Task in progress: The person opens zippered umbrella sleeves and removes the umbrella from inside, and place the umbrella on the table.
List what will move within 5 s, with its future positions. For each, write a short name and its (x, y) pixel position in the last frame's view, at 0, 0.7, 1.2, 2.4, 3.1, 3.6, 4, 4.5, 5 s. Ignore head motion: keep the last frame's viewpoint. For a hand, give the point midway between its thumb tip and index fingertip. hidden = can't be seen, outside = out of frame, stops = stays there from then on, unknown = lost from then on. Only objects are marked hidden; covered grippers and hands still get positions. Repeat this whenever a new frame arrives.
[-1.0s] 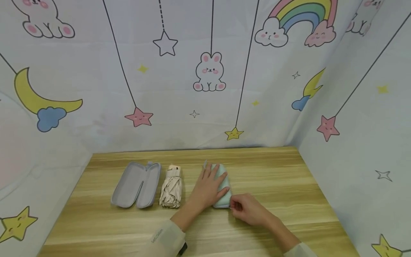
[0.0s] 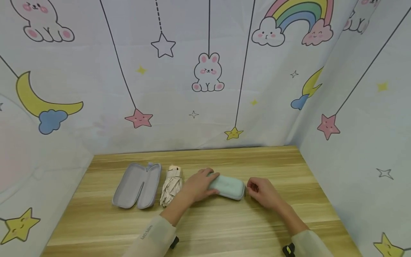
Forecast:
right hand: (243, 188) (244, 184) (243, 182) (244, 188) (245, 191) (244, 192) (244, 194) (242, 195) (241, 196)

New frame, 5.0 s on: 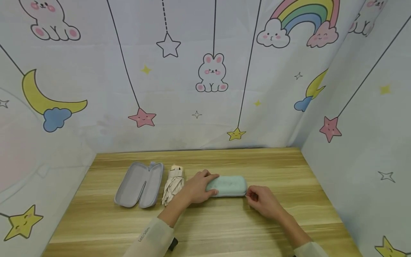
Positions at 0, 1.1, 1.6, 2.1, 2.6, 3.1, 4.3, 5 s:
right hand: (243, 197) (237, 198) (235, 199) (233, 199) (230, 199) (226, 200) (217, 198) (225, 186)

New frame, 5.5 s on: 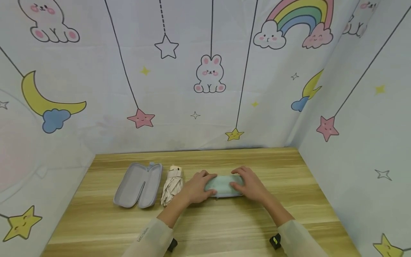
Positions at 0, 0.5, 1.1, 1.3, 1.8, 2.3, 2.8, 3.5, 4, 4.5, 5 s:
left hand: (213, 181) (210, 180) (208, 179) (211, 179) (217, 179) (216, 178) (221, 183) (223, 183) (222, 184) (221, 184) (218, 181)
right hand: (227, 177) (230, 178) (231, 187) (229, 189) (223, 191) (228, 188) (228, 179) stops

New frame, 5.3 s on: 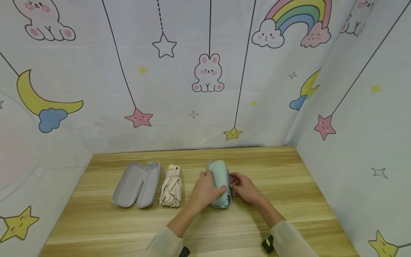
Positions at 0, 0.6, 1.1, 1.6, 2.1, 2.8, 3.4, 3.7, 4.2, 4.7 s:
left hand: (215, 177) (212, 176) (209, 175) (205, 176) (202, 177) (199, 178) (202, 175) (203, 174) (195, 174) (191, 176)

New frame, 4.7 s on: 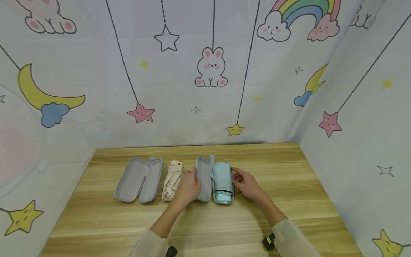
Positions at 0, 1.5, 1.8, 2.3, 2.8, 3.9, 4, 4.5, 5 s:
left hand: (193, 172) (193, 180) (195, 171) stops

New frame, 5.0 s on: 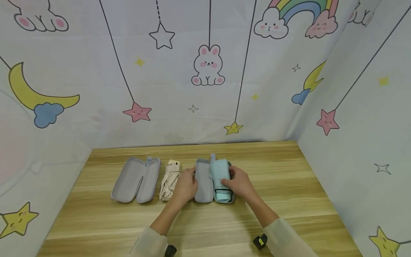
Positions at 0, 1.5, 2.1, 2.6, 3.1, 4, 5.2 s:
light blue folded umbrella: (222, 180) (225, 176) (226, 176) (228, 174) (231, 171) (240, 168) (249, 168)
right hand: (221, 174) (225, 170) (227, 170) (228, 168) (232, 166) (241, 163) (250, 163)

